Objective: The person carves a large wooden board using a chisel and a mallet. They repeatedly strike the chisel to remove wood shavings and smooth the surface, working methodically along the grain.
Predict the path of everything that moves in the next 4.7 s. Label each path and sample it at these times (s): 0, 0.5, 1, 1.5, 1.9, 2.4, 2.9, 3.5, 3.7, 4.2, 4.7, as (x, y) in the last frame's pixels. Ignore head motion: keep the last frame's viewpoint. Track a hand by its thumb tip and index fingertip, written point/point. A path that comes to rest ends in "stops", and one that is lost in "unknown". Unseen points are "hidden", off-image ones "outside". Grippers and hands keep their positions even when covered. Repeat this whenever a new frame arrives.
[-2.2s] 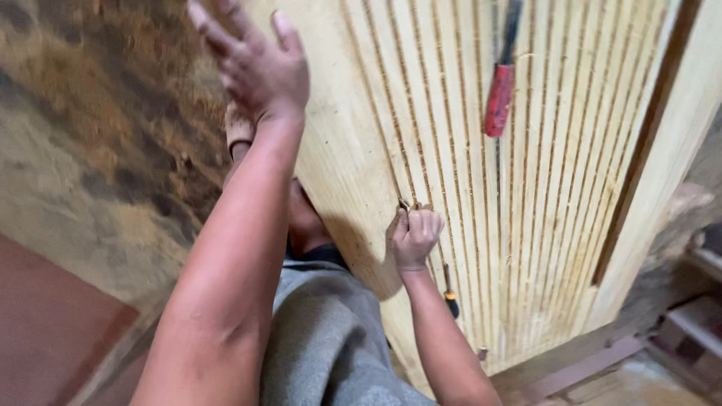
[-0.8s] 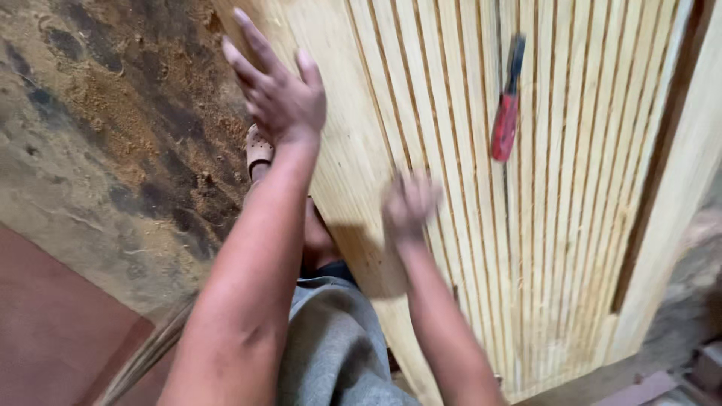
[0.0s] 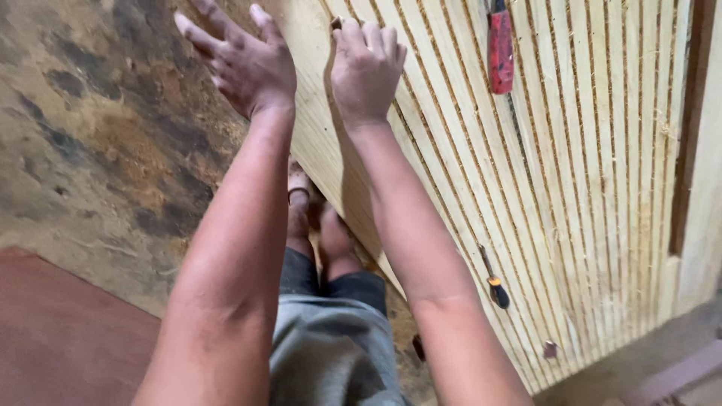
folded dark reddish-brown sandpaper strip: (337, 28) (411, 204) (412, 217) (408, 212) (410, 226) (407, 209) (407, 206) (414, 225) (381, 135) (395, 167) (406, 198)
left hand: (251, 10)/outside outside (265, 36)/(192, 30) (270, 42)/(204, 38) (275, 42)/(206, 39) (273, 34)/(204, 31) (270, 32)/(197, 28) (271, 37)/(194, 35) (271, 40)/(201, 39) (266, 39)/(196, 34) (270, 36)/(196, 34)
right hand: (348, 43)/(350, 40) (411, 202)/(408, 209) (415, 216)/(413, 222) (415, 211)/(409, 202) (409, 220)/(411, 223) (409, 201)/(409, 204) (406, 206)/(407, 198) (413, 220)/(416, 226) (387, 136)/(386, 137) (400, 165)/(396, 165) (408, 191)/(407, 198)

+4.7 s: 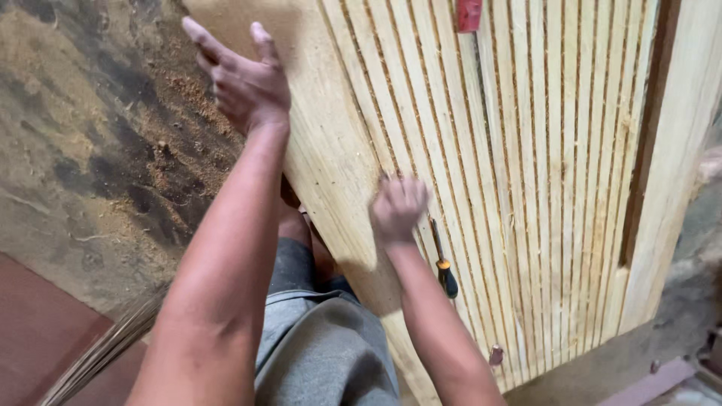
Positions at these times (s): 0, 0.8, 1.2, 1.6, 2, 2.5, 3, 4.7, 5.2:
folded dark reddish-brown sandpaper strip: (385, 180) (400, 213) (367, 112) (374, 129) (374, 129) (398, 218) (391, 184) (411, 240) (410, 226)
screwdriver with black and orange handle: (443, 265) (443, 265) (443, 265) (434, 247) (460, 59) (445, 45) stops
left hand: (249, 11)/(173, 6) (247, 10)/(178, 7) (243, 2)/(170, 4) outside outside/(180, 2) outside outside/(218, 18) unknown
right hand: (387, 174)/(386, 182) (399, 211)/(401, 208) (362, 117)/(372, 119) (431, 239)/(437, 235) (451, 67)/(463, 61) (399, 212)/(403, 214) (393, 189)/(396, 184) (409, 232)/(413, 234) (409, 215)/(410, 217)

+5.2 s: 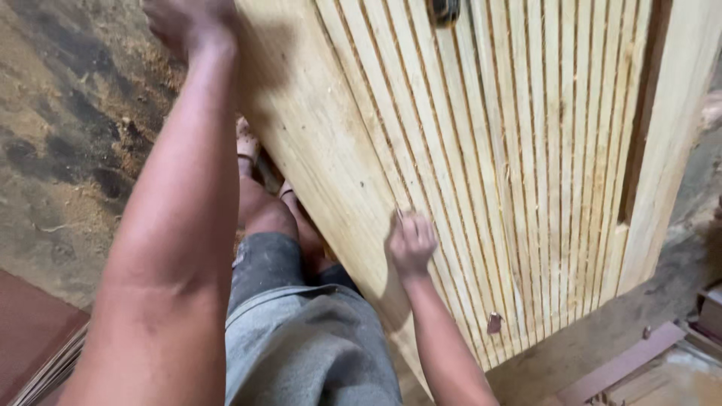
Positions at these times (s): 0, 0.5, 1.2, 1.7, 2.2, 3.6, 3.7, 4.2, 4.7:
folded dark reddish-brown sandpaper strip: (400, 217) (399, 232) (374, 184) (375, 179) (369, 167) (351, 133) (346, 117) (326, 52) (366, 157)
right hand: (399, 206)/(401, 207) (397, 222)/(399, 226) (380, 187)/(377, 182) (380, 185)/(380, 191) (374, 174)/(371, 176) (361, 142)/(355, 133) (351, 128)/(352, 126) (334, 69)/(335, 68) (371, 164)/(369, 163)

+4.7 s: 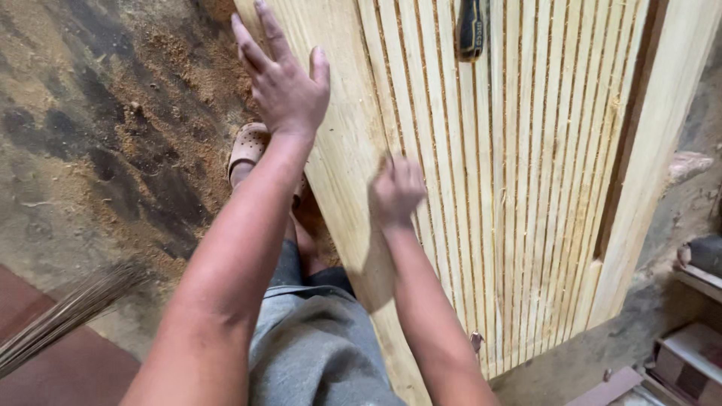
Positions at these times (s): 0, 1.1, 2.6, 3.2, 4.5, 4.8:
folded dark reddish-brown sandpaper strip: (389, 158) (389, 160) (398, 196) (400, 189) (372, 102) (373, 131)
left hand: (315, 48)/(255, 3) (310, 49)/(251, 3) (309, 38)/outside (306, 33)/outside (298, 43)/outside (299, 43)/outside
right hand: (393, 164)/(392, 163) (391, 169)/(392, 168) (399, 189)/(400, 191) (401, 187)/(402, 193) (371, 104)/(371, 113) (371, 124)/(370, 130)

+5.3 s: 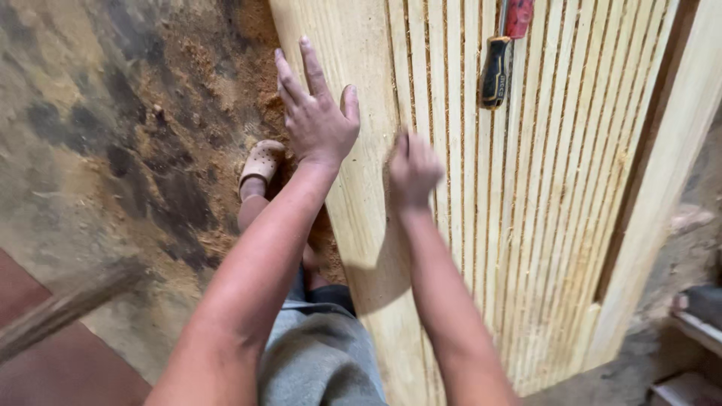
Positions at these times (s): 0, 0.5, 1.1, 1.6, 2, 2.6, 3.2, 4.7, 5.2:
folded dark reddish-brown sandpaper strip: (404, 136) (404, 211) (399, 148) (419, 261) (423, 272) (428, 279) (427, 241) (426, 251) (415, 225)
left hand: (349, 84)/(300, 41) (345, 85)/(298, 38) (343, 83)/(293, 40) (348, 82)/(303, 41) (336, 79)/(289, 44) (332, 140)/(271, 115) (362, 137)/(309, 118) (349, 143)/(298, 134) (345, 150)/(302, 138)
right hand: (403, 131)/(403, 135) (404, 192)/(404, 193) (399, 142)/(397, 142) (420, 263)/(423, 266) (423, 271)/(428, 273) (429, 276)/(436, 279) (427, 243)/(431, 245) (426, 252)/(429, 262) (415, 232)/(415, 237)

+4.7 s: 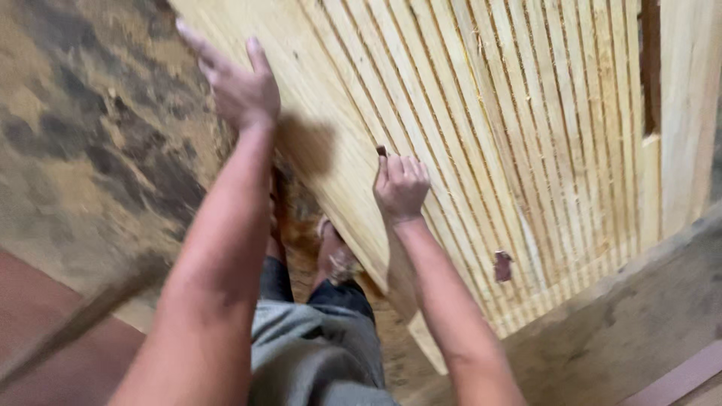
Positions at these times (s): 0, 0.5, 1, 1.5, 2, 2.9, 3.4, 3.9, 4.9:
folded dark reddish-brown sandpaper strip: (382, 155) (357, 123) (345, 92) (330, 62) (311, 31) (362, 158) (366, 151) (353, 131) (331, 105)
left hand: (246, 35)/(175, 27) (243, 44)/(196, 45) (247, 47)/(199, 48) (246, 45)/(196, 46) (241, 39)/(189, 42) (237, 40)/(189, 43) (236, 41)/(187, 44) (238, 50)/(190, 55) (236, 51)/(190, 55)
right hand: (383, 156)/(389, 167) (359, 131)/(362, 137) (348, 104)/(350, 114) (334, 77)/(336, 81) (318, 44)/(319, 46) (360, 149)/(361, 154) (366, 155)/(368, 165) (356, 137)/(357, 146) (334, 111)/(335, 101)

